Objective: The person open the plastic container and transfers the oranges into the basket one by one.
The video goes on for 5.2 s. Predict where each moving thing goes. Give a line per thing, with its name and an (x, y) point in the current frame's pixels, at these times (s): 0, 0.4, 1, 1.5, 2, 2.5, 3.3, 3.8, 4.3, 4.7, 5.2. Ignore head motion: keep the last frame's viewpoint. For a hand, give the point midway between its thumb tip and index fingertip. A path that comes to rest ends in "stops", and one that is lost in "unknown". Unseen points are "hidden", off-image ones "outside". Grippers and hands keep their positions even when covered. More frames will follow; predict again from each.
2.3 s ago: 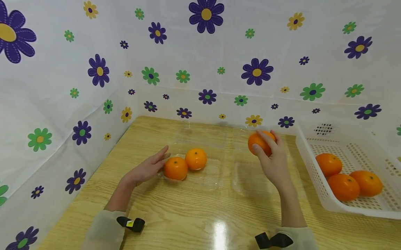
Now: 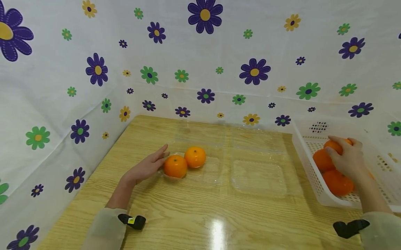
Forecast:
orange: (337, 148) (341, 145) (338, 151) (336, 155) (335, 157) (334, 159) (338, 161) stops
right hand: (315, 139) (323, 136) (314, 145) (313, 150) unknown

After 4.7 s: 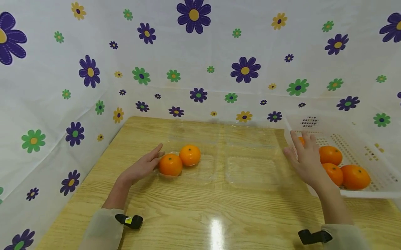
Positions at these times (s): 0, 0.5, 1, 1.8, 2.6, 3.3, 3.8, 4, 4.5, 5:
right hand: (276, 139) (263, 141) (253, 142) (232, 145) (207, 156) (192, 156) (185, 154) (182, 156) (178, 157) (179, 159)

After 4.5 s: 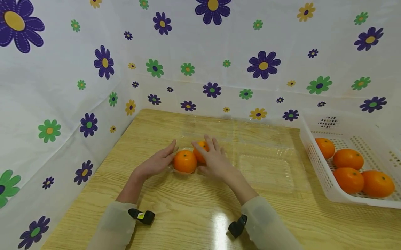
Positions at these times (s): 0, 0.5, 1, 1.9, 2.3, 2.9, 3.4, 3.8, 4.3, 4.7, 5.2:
orange: (203, 152) (203, 153) (203, 154) (206, 146) (213, 145) (232, 142) (257, 136) (259, 135) (264, 134) (269, 134) (286, 132)
right hand: (189, 153) (189, 155) (189, 155) (192, 145) (198, 145) (217, 141) (238, 133) (239, 134) (244, 133) (249, 133) (266, 128)

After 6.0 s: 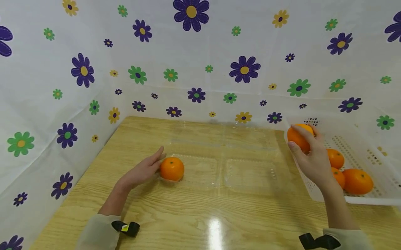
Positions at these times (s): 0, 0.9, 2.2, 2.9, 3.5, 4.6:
orange: (301, 138) (313, 151) (313, 152) (312, 154) (313, 158) (313, 160)
right hand: (277, 134) (296, 139) (288, 151) (288, 154) (288, 155) unknown

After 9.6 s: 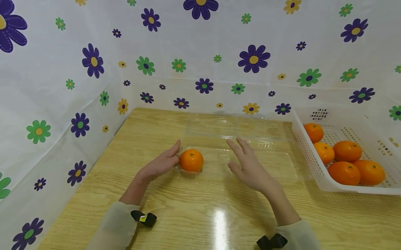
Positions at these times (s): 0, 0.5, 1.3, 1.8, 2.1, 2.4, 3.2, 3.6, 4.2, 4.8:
orange: (191, 161) (191, 161) (192, 160) (193, 160) (194, 160) (195, 160) (201, 158) (206, 157) (210, 155) (218, 147)

